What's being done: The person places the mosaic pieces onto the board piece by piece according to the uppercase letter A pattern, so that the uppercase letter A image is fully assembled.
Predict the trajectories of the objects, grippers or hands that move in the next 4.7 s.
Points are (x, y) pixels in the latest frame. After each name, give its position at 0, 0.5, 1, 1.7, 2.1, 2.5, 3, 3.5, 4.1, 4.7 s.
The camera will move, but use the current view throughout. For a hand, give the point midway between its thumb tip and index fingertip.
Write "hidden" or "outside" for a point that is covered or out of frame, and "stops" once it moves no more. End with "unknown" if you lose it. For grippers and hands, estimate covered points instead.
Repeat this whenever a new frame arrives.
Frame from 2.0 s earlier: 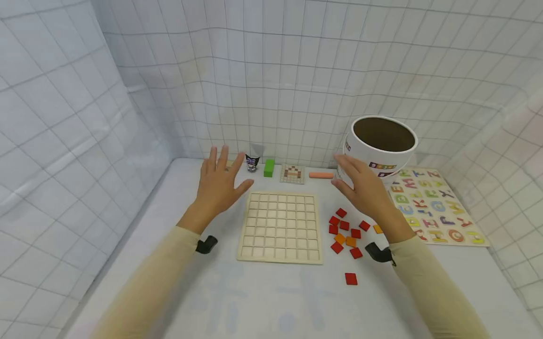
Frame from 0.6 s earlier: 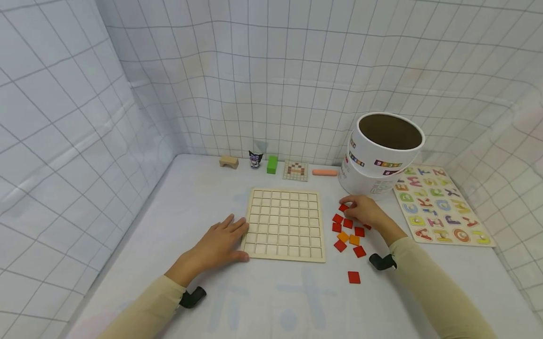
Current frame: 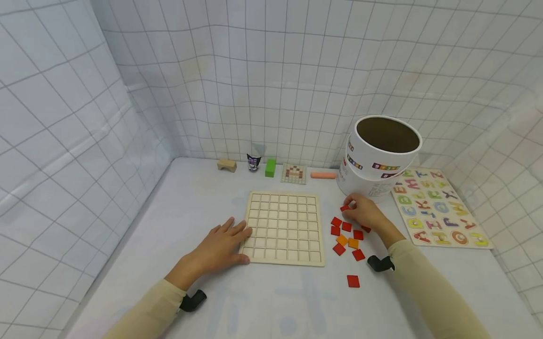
red square mosaic tile: (344, 208) (315, 198) (287, 198) stops
red square mosaic tile: (367, 229) (367, 229) (367, 229) (367, 229) (367, 229) (367, 229) (366, 226) (367, 224) (364, 215) (320, 203)
right hand: (334, 209) (306, 198) (279, 198) (288, 194) (356, 209) (360, 223) (356, 226) (356, 226) (354, 214) (312, 202)

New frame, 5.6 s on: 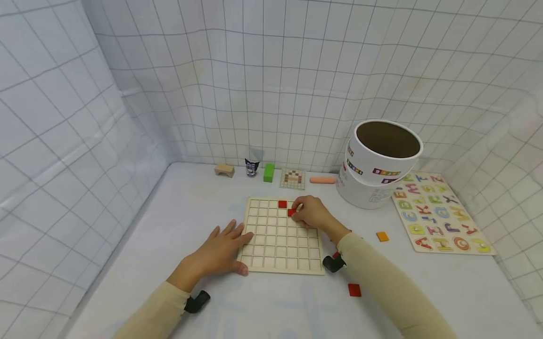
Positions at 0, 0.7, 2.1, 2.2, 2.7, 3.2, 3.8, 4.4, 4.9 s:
red square mosaic tile: (359, 242) (359, 242) (359, 223) (351, 220) (308, 218) (302, 222) stops
right hand: (283, 213) (346, 228) (348, 222) (342, 219) (301, 218) (294, 223) (328, 220) (337, 232) (337, 233)

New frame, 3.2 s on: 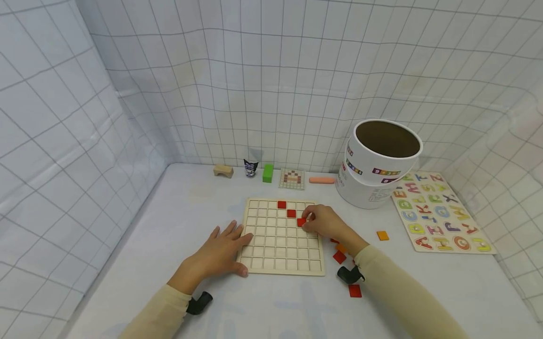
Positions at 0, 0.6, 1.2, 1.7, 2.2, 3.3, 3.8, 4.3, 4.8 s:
red square mosaic tile: (346, 233) (346, 233) (346, 232) (346, 231) (352, 225) (307, 229) (302, 232) stops
right hand: (293, 223) (327, 220) (337, 233) (336, 233) (338, 227) (298, 228) (300, 227) (330, 221) (327, 227)

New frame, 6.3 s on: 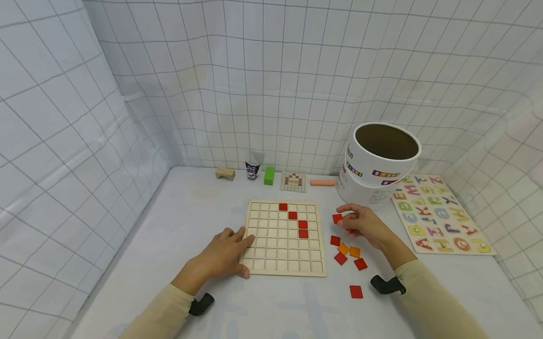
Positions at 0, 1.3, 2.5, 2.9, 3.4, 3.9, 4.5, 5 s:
red square mosaic tile: (337, 218) (304, 244) stops
red square mosaic tile: (334, 241) hidden (333, 240) (336, 235) (330, 217) (289, 206) (272, 214) (273, 215)
right hand: (329, 217) (301, 240) (323, 241) (324, 236) (319, 218) (281, 206) (265, 215) (322, 225)

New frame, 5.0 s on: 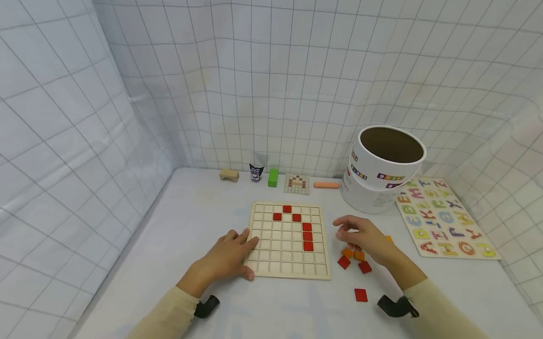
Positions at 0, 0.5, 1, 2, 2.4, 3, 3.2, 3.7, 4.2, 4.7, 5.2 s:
red square mosaic tile: (365, 267) (364, 267) (364, 266) (367, 245) (318, 229) (271, 222) stops
right hand: (326, 227) (354, 263) (355, 267) (357, 242) (310, 228) (261, 224) (260, 224) (290, 214) (345, 259) (348, 294) (348, 294)

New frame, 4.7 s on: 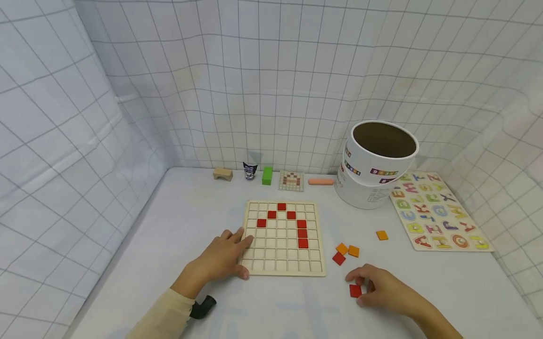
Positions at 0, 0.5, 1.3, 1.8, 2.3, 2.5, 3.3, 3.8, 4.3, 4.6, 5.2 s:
red square mosaic tile: (356, 291) (355, 290) (342, 259) (299, 238) (262, 230) stops
right hand: (342, 291) (343, 291) (330, 263) (289, 238) (255, 229) (254, 233) (311, 225) (331, 259) (329, 263) (331, 268) (334, 260)

